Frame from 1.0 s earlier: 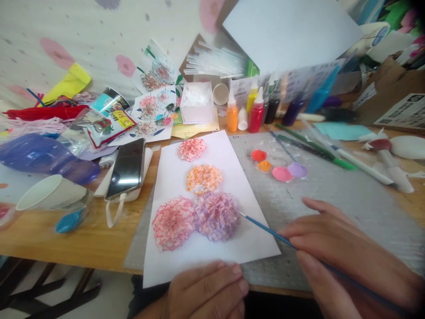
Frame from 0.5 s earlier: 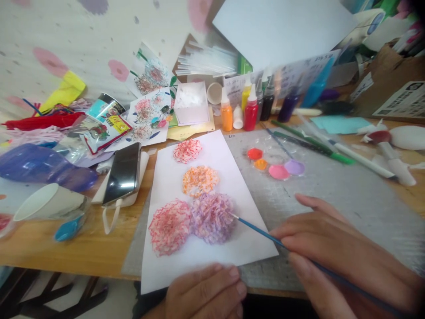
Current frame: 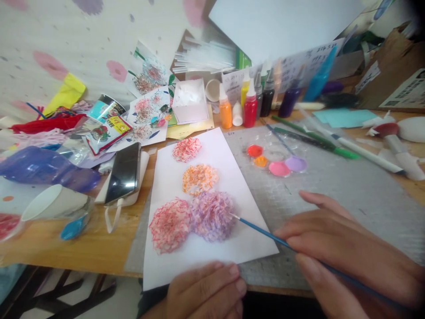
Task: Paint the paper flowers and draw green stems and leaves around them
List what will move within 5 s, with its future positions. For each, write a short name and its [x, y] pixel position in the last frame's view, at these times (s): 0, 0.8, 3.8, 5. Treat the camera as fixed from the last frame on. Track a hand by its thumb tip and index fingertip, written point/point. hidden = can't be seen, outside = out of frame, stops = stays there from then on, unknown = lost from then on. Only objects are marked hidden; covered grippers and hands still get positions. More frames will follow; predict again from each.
thin blue paintbrush: [311, 258] [326, 274] [390, 216] [327, 270]
right hand: [302, 252]/[297, 261] [308, 253]/[303, 274] [377, 251]/[366, 248] [304, 249]/[296, 262]

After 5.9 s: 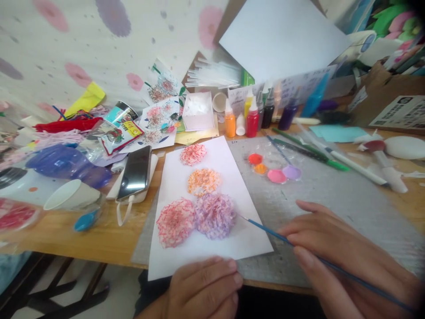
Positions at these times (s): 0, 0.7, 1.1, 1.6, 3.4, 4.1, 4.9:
thin blue paintbrush: [312, 255] [400, 204] [370, 196] [364, 193] [289, 237] [284, 243] [279, 250]
left hand: [232, 295]/[235, 301] outside [141, 294]/[141, 279] [152, 277]/[149, 258] [176, 257]/[159, 265] [170, 257]/[162, 267] [170, 259]/[161, 268]
right hand: [299, 245]/[289, 248] [375, 199]/[360, 188] [362, 190]/[353, 188] [349, 184]/[348, 183] [291, 240]/[290, 234] [282, 246]/[282, 242] [273, 251]/[273, 248]

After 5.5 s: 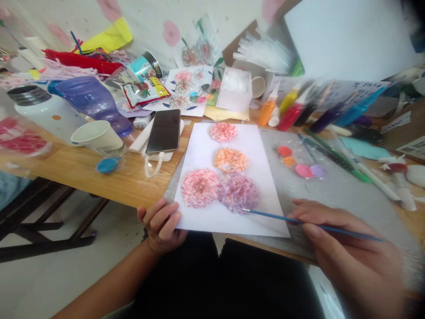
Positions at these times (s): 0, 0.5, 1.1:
thin blue paintbrush: [311, 224] [323, 227] [331, 217]
right hand: [306, 227]/[305, 225] [317, 228]/[319, 225] [324, 218]/[326, 216]

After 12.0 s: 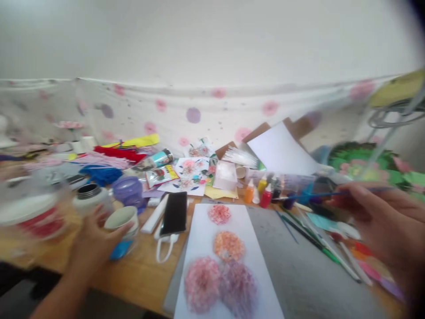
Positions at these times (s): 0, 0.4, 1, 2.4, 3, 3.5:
thin blue paintbrush: hidden [286, 195] [280, 262] outside outside outside
white paper cup of green paint: [123, 224] [118, 217] [241, 263] [354, 313] [316, 318] [212, 304]
left hand: [125, 217]/[99, 206] [131, 218]/[106, 198] [239, 272]/[239, 232] outside/[367, 282] outside/[327, 288] [220, 317]/[213, 268]

